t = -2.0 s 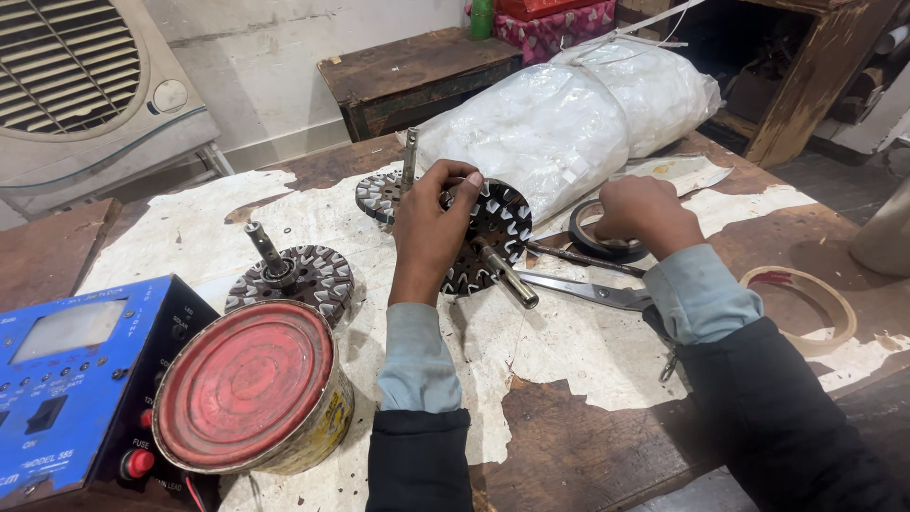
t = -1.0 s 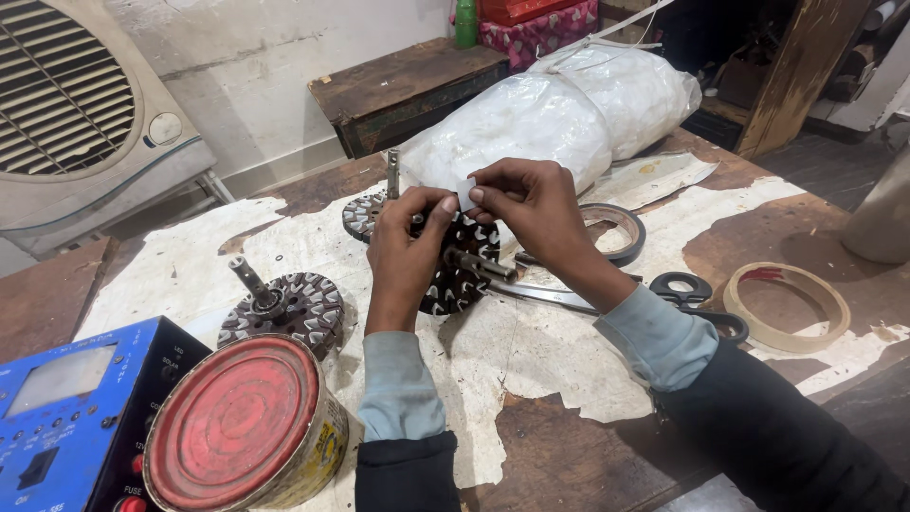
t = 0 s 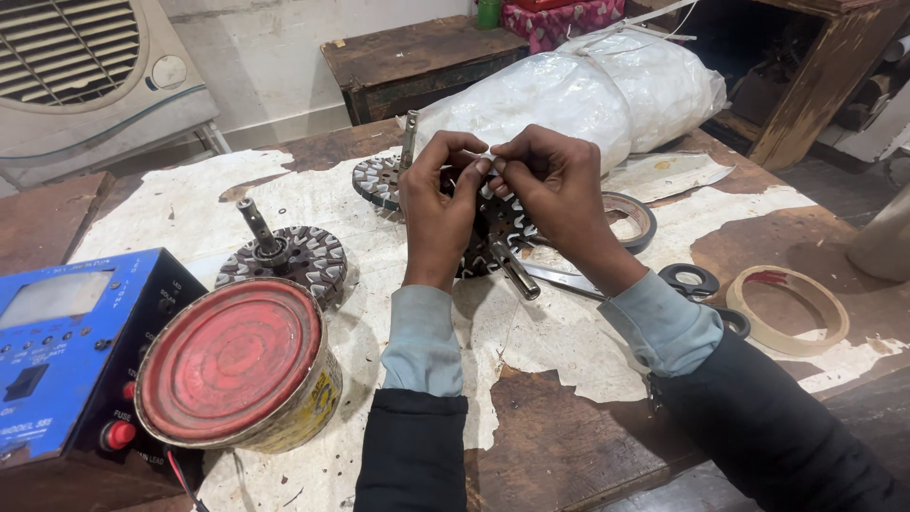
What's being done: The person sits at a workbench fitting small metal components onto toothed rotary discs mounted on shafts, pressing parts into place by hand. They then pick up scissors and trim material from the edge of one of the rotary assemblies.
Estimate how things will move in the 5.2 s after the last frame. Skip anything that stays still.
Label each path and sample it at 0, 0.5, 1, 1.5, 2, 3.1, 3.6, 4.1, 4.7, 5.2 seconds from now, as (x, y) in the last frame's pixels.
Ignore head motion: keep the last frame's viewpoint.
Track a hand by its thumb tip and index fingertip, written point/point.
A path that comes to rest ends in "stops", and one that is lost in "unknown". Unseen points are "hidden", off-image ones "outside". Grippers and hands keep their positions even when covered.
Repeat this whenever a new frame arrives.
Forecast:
slotted motor stator disc on a metal shaft: (485, 228) (478, 227) (477, 225) (476, 227) (480, 227) (469, 227) stops
small white insulation paper piece: (486, 156) (477, 157) (483, 157) (476, 164) (484, 160) (499, 172) (495, 175) (493, 176) stops
left hand: (482, 161)/(482, 151) (467, 156)/(468, 145) (474, 161)/(473, 147) (472, 164)/(476, 153) (478, 160)/(484, 148) (479, 164)/(472, 162) (470, 170)/(472, 166) (475, 164)/(471, 169) (468, 153)/(470, 185) (461, 154)/(460, 187)
right hand: (504, 161)/(493, 158) (494, 185)/(485, 147) (497, 177)/(485, 138) (494, 191)/(478, 156) (494, 178)/(494, 157) (508, 164)/(509, 166) (505, 171)/(504, 175) (500, 173)/(496, 175) (503, 172)/(499, 179) (494, 171)/(492, 177)

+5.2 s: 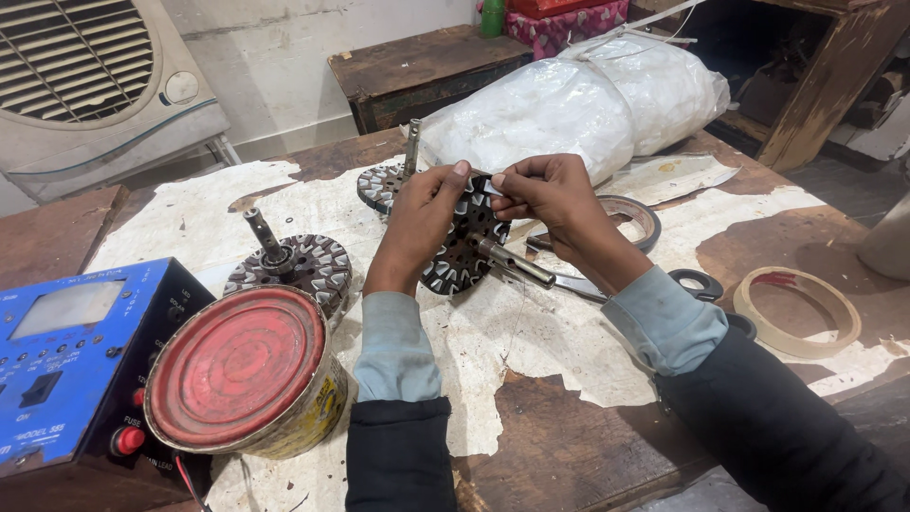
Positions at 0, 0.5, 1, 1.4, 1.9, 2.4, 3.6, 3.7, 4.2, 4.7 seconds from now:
small white insulation paper piece: (492, 185) (498, 182) (488, 183) (488, 182) (494, 185) (497, 184) hidden hidden (471, 182) (469, 179)
left hand: (464, 161)/(464, 193) (456, 161)/(463, 182) (457, 166)/(466, 180) (455, 166)/(465, 186) (465, 169)/(473, 179) (471, 169)/(476, 183) (458, 180)/(473, 191) (458, 178)/(474, 189) (441, 171)/(452, 165) (470, 188)/(456, 174)
right hand: (497, 177)/(496, 183) (503, 176)/(507, 178) (493, 179)/(495, 179) (492, 183)/(492, 173) (499, 181)/(502, 183) (499, 181)/(502, 180) (483, 183)/(489, 183) (482, 184)/(490, 186) (486, 201)/(471, 173) (477, 189)/(473, 176)

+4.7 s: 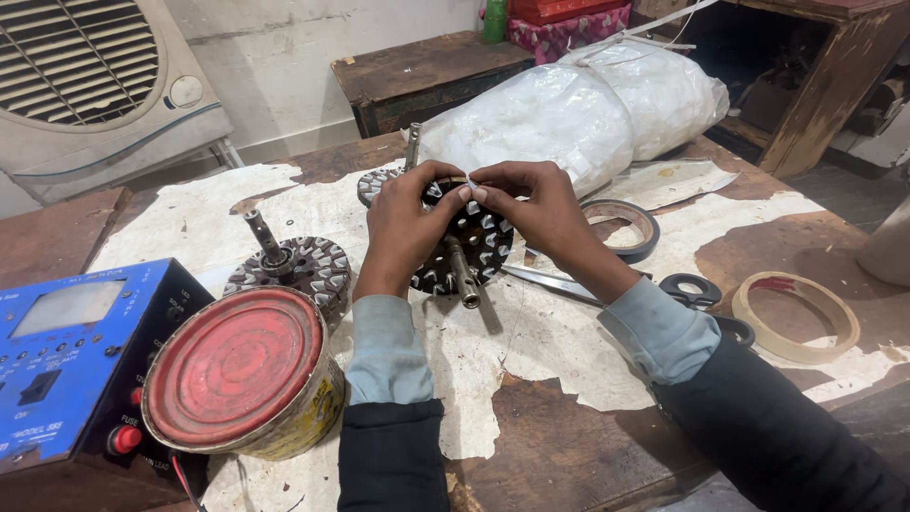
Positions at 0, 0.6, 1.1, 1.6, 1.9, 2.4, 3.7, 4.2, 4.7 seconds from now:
small white insulation paper piece: (469, 183) (470, 186) (467, 192) (470, 192) (471, 192) (474, 189) (491, 187) (492, 188) (480, 185)
right hand: (478, 193)/(473, 180) (480, 196)/(473, 179) (477, 194)/(470, 182) (479, 192)/(474, 185) (480, 194)/(477, 188) (481, 193)/(478, 186) (499, 179)/(486, 175) (498, 187)/(489, 173) (493, 207)/(471, 174)

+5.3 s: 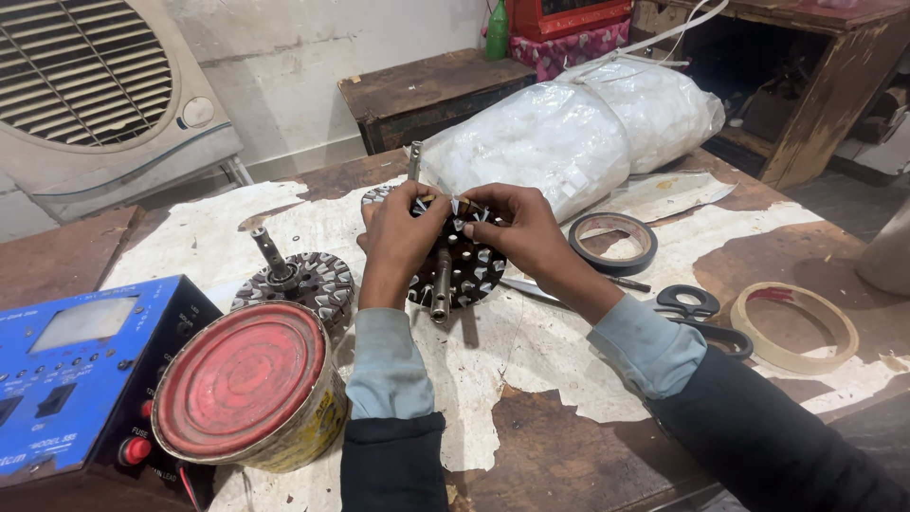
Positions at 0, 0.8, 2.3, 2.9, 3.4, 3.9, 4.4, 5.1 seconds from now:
small white insulation paper piece: (455, 205) hidden (438, 212) (464, 210) (464, 209) (468, 212) (469, 215) hidden
left hand: (446, 200)/(435, 201) (455, 199)/(434, 202) (422, 205)/(429, 200) (449, 215)/(441, 195) (449, 214)/(437, 193) (454, 216)/(442, 202) (455, 221)/(445, 208) (453, 231)/(448, 211)

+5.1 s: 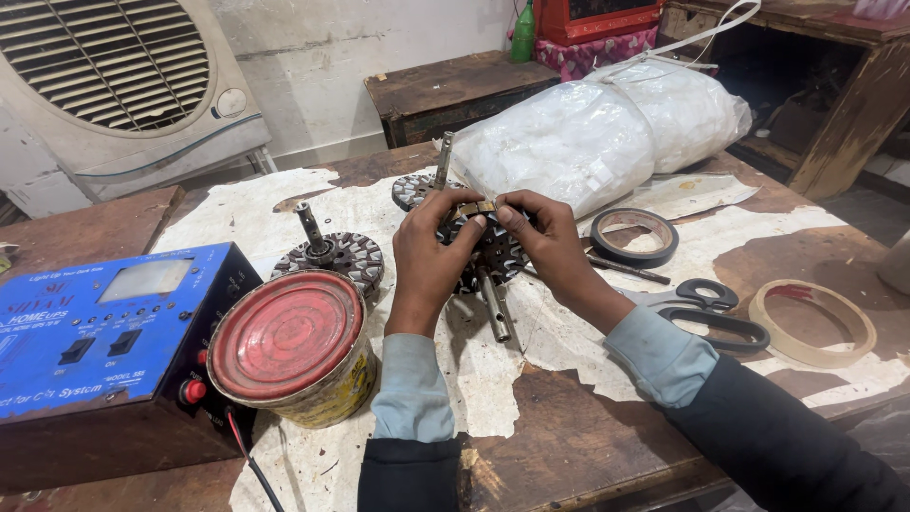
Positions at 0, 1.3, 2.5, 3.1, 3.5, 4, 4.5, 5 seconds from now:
slotted motor stator disc on a metal shaft: (475, 249) (477, 234) stops
left hand: (480, 222)/(477, 202) (475, 211)/(470, 194) (489, 214)/(480, 197) (482, 219)/(475, 199) (480, 219)/(474, 198) (483, 198)/(475, 193) stops
right hand: (500, 213)/(492, 210) (491, 202)/(486, 193) (504, 206)/(490, 195) (497, 209)/(481, 197) (494, 207)/(484, 197) (494, 202)/(488, 192) (498, 200)/(493, 187) (497, 199)/(499, 187)

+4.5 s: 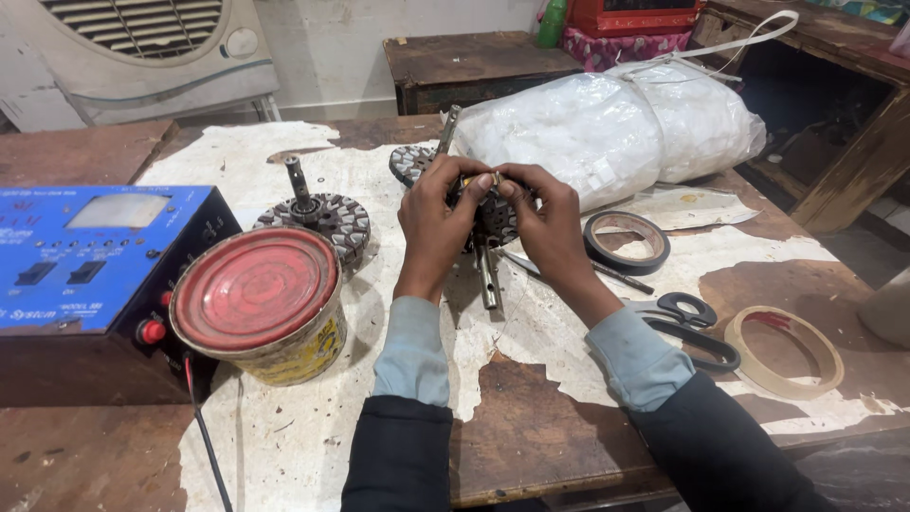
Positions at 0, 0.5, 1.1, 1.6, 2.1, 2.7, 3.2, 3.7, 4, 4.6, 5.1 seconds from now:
left hand: (489, 177)/(485, 175) (483, 180)/(480, 178) (483, 179)/(484, 178) (490, 181)/(494, 183) (492, 181)/(495, 183) (495, 180)/(499, 181) (499, 182)/(501, 181) (490, 173)/(485, 170) (491, 174)/(486, 169) (477, 169)/(465, 162) (469, 180)/(455, 175)
right hand: (499, 185)/(497, 171) (498, 184)/(503, 172) (503, 190)/(496, 182) (505, 187)/(501, 182) (506, 184)/(501, 181) (523, 184)/(518, 183) (512, 189)/(508, 179) (502, 191)/(502, 160) (503, 190)/(502, 168) (510, 185)/(533, 173) (562, 302)/(578, 274)

